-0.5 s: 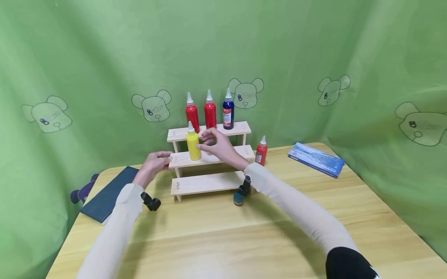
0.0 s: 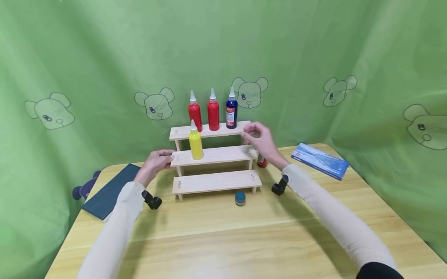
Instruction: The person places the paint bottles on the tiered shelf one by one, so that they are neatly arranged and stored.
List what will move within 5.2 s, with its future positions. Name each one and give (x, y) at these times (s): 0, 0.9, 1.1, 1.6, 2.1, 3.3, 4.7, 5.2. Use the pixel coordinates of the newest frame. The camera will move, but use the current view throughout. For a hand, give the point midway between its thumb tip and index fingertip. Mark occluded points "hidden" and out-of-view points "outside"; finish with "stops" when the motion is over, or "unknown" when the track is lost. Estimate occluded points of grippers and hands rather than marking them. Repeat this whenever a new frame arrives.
red paint bottle with white nozzle: (263, 159) (263, 159) (263, 159) (263, 159) (264, 156) (266, 133) (220, 141) (216, 140)
right hand: (253, 132) (283, 134) (283, 138) (278, 145) (275, 150) (276, 128) (231, 134) (226, 135)

